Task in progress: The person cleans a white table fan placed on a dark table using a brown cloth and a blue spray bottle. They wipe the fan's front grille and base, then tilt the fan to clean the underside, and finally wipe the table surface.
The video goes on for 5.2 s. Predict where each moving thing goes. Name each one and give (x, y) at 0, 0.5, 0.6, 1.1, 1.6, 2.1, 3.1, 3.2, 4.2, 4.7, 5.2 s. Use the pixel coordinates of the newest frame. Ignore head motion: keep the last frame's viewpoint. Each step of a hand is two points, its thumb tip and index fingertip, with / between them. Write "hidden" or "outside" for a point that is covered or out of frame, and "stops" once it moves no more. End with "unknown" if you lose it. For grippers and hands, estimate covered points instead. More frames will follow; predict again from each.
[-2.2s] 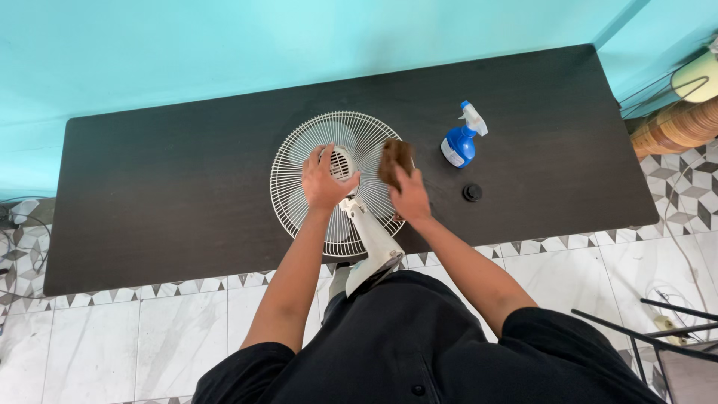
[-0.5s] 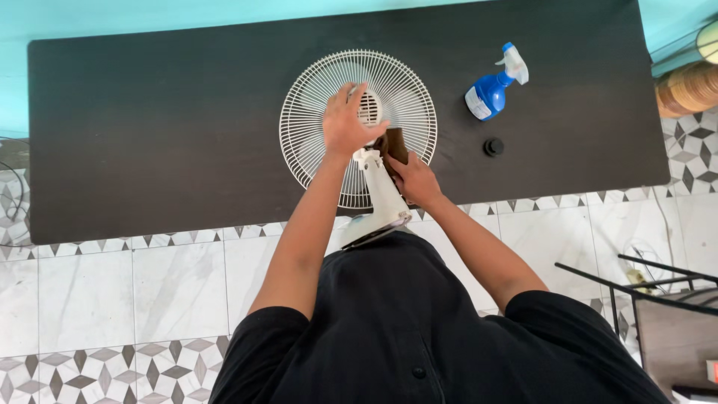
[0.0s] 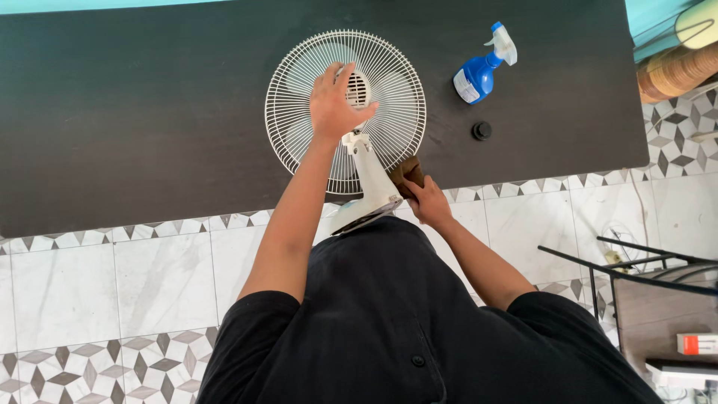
brown cloth: (407, 175) (384, 129) (383, 127) (412, 178) (433, 190) (377, 168) (365, 153) (361, 162) (372, 183) (373, 181) (358, 176)
blue spray bottle: (478, 75) (478, 75) (478, 75) (478, 75) (478, 75) (478, 75) (470, 195) (450, 215) (429, 216) (430, 213) (464, 104)
left hand: (375, 105)/(351, 66) (371, 107)/(351, 66) (372, 105)/(350, 66) (376, 104)/(352, 64) (387, 190)/(385, 157) (367, 177)/(362, 155) (365, 171)/(366, 133) (363, 178)/(372, 141) (363, 195)/(374, 162) (363, 194)/(374, 160) (351, 192)/(356, 158)
right hand: (412, 200)/(404, 179) (379, 159)/(379, 132) (376, 156)/(376, 132) (417, 204)/(411, 180) (453, 200)/(421, 188) (464, 103)/(470, 107) (457, 179)/(459, 155) (427, 205)/(421, 191) (392, 205)/(404, 195) (395, 201)/(407, 194) (462, 78)/(473, 75)

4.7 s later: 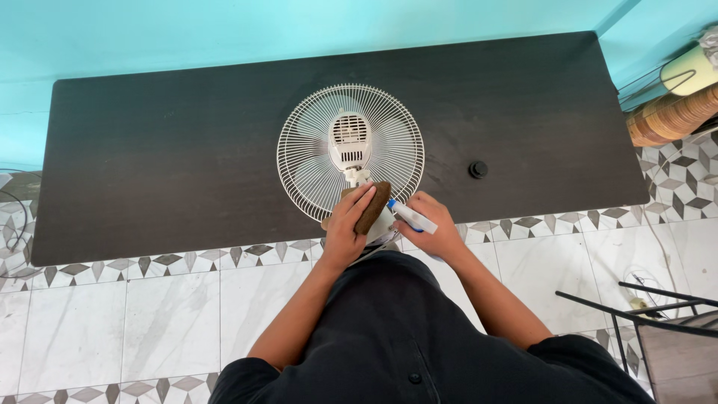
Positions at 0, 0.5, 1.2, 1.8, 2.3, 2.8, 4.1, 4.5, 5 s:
brown cloth: (374, 206) (361, 203) (356, 190) (424, 180) (402, 165) (398, 193) (409, 213) (389, 176) (404, 209)
blue spray bottle: (427, 236) (457, 139) (463, 102) (473, 104) stops
left hand: (365, 219)/(374, 187) (355, 219)/(358, 187) (347, 198)/(340, 176) (407, 172)/(413, 147) (387, 135)/(366, 99) (380, 139)/(363, 106) stops
right hand: (395, 226)/(405, 218) (452, 119)/(462, 116) (465, 104)/(497, 86) (441, 191)/(414, 161) (417, 181)/(408, 157) (400, 215)/(388, 205) (410, 243)/(402, 222) (400, 199)/(388, 175) (406, 238)/(401, 219)

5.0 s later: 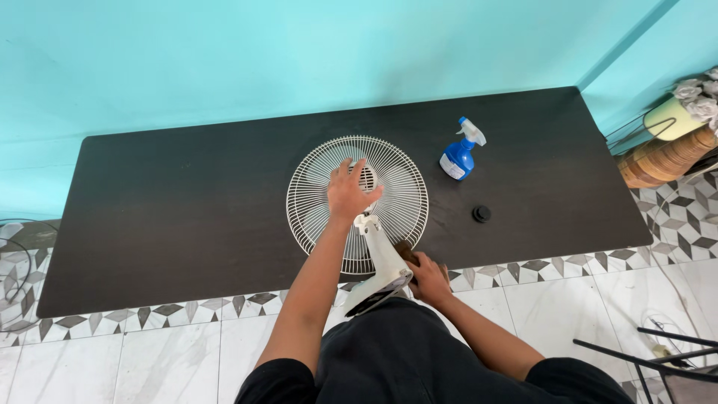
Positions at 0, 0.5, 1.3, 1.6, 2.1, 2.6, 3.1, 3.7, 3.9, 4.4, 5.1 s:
brown cloth: (406, 254) (401, 225) (403, 231) (385, 216) (409, 264) (394, 214) (440, 262) (414, 237) (403, 250) (397, 236) (409, 278)
white table fan: (360, 210) (360, 209) (363, 208) (363, 206) (360, 207) (362, 209) (365, 211) (382, 222) (373, 220) (364, 209) (363, 213)
left hand: (380, 188)/(363, 159) (378, 188)/(360, 160) (378, 189)/(361, 160) (379, 188)/(361, 159) (378, 186)/(361, 159) (382, 187)/(364, 158) (390, 190)/(371, 161) (401, 201)/(378, 173) (397, 203)/(380, 173) (379, 190)/(363, 163) (380, 193)/(362, 164)
right hand: (409, 283)/(403, 263) (410, 244)/(403, 219) (418, 247)/(400, 231) (388, 240)/(380, 223) (408, 285)/(403, 271) (402, 238)/(388, 218) (408, 293)/(398, 286) (411, 254)/(403, 243) (407, 277)/(399, 259) (408, 258)/(395, 239) (407, 293)/(400, 280)

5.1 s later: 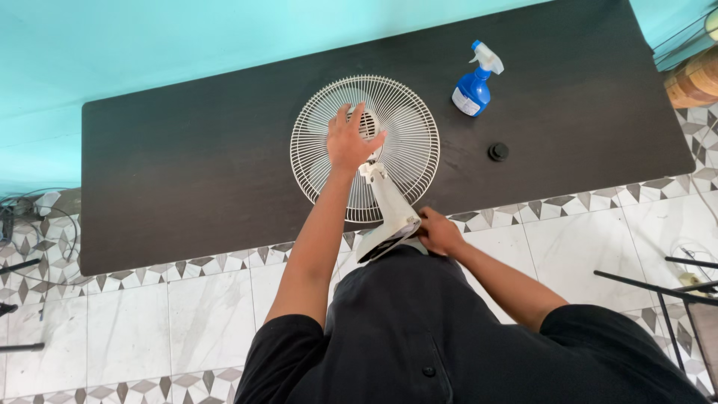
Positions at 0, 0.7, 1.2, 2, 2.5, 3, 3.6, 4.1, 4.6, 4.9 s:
brown cloth: (421, 220) (404, 195) (424, 225) (409, 197) (426, 204) (398, 178) (418, 207) (401, 182) (434, 214) (424, 240)
right hand: (419, 235)/(411, 222) (406, 218)/(400, 204) (422, 233)/(415, 221) (411, 227)/(406, 210) (426, 208)/(415, 197) (398, 197)/(394, 189) (422, 205)/(406, 195) (393, 206)/(387, 188) (406, 232)/(399, 221) (409, 226)/(402, 213)

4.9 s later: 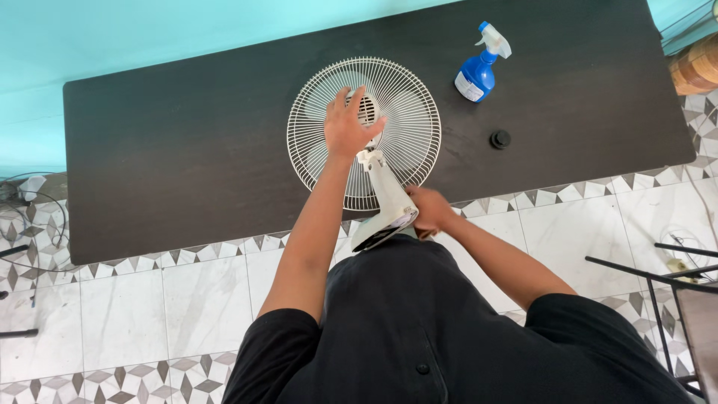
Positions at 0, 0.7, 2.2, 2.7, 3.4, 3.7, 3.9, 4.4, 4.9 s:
brown cloth: (422, 230) (424, 185) (435, 196) (409, 151) (438, 202) (426, 220) (407, 163) (402, 181) (423, 206)
right hand: (407, 217)/(400, 202) (391, 208)/(385, 183) (406, 219)/(399, 200) (422, 168)/(413, 145) (409, 219)/(401, 196) (421, 211)/(406, 203) (426, 171)/(411, 152) (401, 205)/(395, 192) (433, 209)/(408, 198)

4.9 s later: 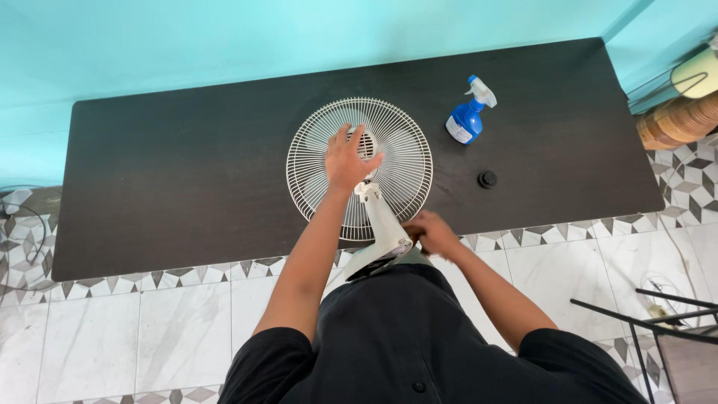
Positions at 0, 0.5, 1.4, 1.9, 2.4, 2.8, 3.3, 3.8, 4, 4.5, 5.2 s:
brown cloth: (414, 233) (391, 196) (382, 200) (413, 207) (395, 180) (408, 200) (395, 176) (417, 225) (417, 220) (394, 185) (407, 187)
white table fan: (361, 176) (357, 175) (361, 165) (361, 161) (365, 162) (365, 162) (363, 162) stops
left hand: (380, 155)/(361, 126) (380, 155)/(359, 126) (376, 142)/(353, 114) (374, 142)/(351, 114) (380, 141)/(356, 113) (381, 139)/(359, 112) (378, 138)/(355, 109) (377, 136)/(353, 108) stops
right hand: (424, 237)/(401, 225) (395, 219)/(388, 207) (392, 211)/(384, 194) (419, 224)/(405, 212) (397, 199)/(386, 185) (413, 223)/(404, 205) (406, 196)/(392, 173) (411, 235)/(406, 224) (412, 228)/(404, 211) (389, 206)/(389, 189) (414, 210)/(407, 185)

